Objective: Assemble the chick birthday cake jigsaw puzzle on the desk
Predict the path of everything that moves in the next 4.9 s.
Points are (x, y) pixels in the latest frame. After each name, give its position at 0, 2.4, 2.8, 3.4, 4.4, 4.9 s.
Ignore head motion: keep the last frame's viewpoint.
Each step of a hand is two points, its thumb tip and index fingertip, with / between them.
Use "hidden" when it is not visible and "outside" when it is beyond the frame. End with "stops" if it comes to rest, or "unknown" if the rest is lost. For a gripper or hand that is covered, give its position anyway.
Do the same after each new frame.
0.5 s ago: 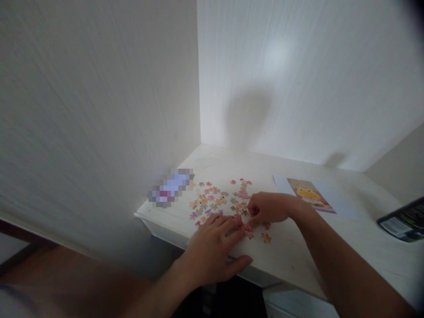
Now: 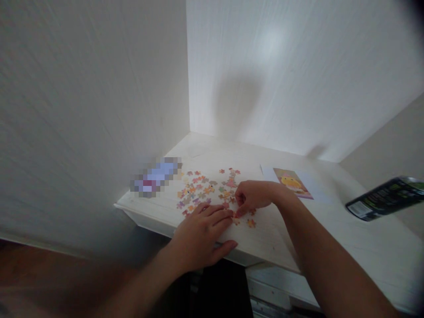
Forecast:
pink-orange jigsaw piece: (235, 215) (225, 221) (225, 221) hidden hidden hidden
orange-yellow jigsaw piece: (251, 223) (243, 212) (234, 214) (238, 216) (239, 218) (227, 219)
right hand: (238, 218)/(245, 211) (243, 216)/(241, 206) (232, 224)/(230, 211) (238, 224)/(236, 211) (242, 218)/(241, 219) (232, 225)/(228, 221)

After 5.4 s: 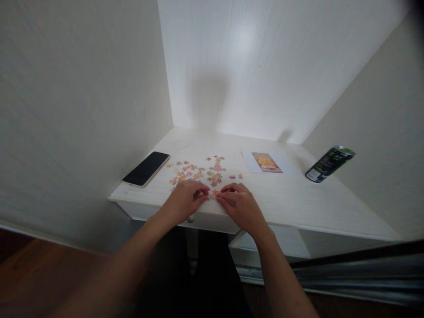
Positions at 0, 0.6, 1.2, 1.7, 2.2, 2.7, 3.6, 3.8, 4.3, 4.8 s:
orange-yellow jigsaw piece: (213, 194) (213, 194) (222, 191) (219, 189) (219, 191) (219, 192) (220, 191) (222, 191) (222, 192) (224, 189)
left hand: (207, 197)/(209, 194) (205, 199)/(211, 200) (221, 216)/(223, 200) (221, 216)/(222, 200) (222, 217)/(223, 201) (221, 217)/(223, 200) (221, 217)/(223, 201) (221, 217)/(223, 200) (220, 217)/(224, 198) (220, 212)/(222, 194)
right hand: (219, 199)/(215, 197) (218, 200)/(214, 200) (223, 193)/(219, 189) (222, 193)/(217, 188) (223, 191)/(217, 193) (222, 192)/(220, 193) (226, 192)/(221, 194) (227, 190)/(223, 192) (225, 194)/(221, 194) (228, 190)/(224, 191)

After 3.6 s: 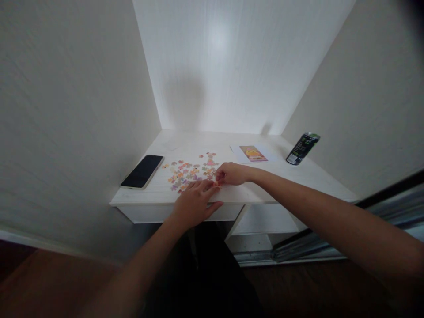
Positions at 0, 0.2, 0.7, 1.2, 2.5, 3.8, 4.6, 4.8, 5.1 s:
orange-yellow jigsaw piece: (217, 182) (219, 182) (219, 182) (221, 179) (230, 173) (220, 184) stops
left hand: (222, 202)/(222, 190) (221, 203)/(221, 189) (221, 203)/(222, 187) (221, 198)/(220, 184) (227, 173)/(222, 173) (205, 184)/(210, 179) (206, 187)/(214, 176) (208, 185)/(215, 174) (209, 185)/(214, 179)
right hand: (222, 182)/(218, 185) (223, 181)/(220, 183) (222, 183)/(218, 184) (225, 180)/(221, 182) (230, 170)/(231, 176) (221, 187)/(226, 190) stops

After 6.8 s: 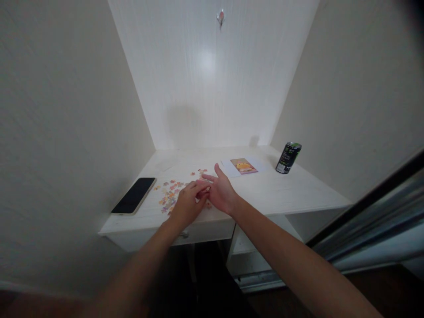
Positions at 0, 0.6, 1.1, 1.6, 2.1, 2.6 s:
small orange jigsaw piece: (209, 190) (196, 188) (197, 190) (199, 203) stops
left hand: (207, 194)/(211, 188) (198, 187)/(196, 187) (196, 195)/(197, 190) (194, 204)/(199, 205) (194, 206)/(198, 208) (199, 213)/(202, 209)
right hand: (217, 165)/(201, 175) (200, 178)/(197, 172) (199, 193)/(199, 192) (204, 205)/(201, 203) (203, 206)/(200, 206) (203, 207)/(198, 208)

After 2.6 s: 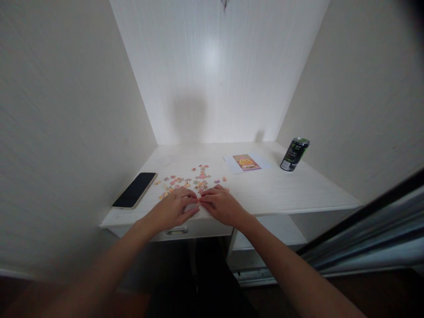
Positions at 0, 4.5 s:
right hand: (203, 203)/(198, 204) (211, 177)/(207, 177)

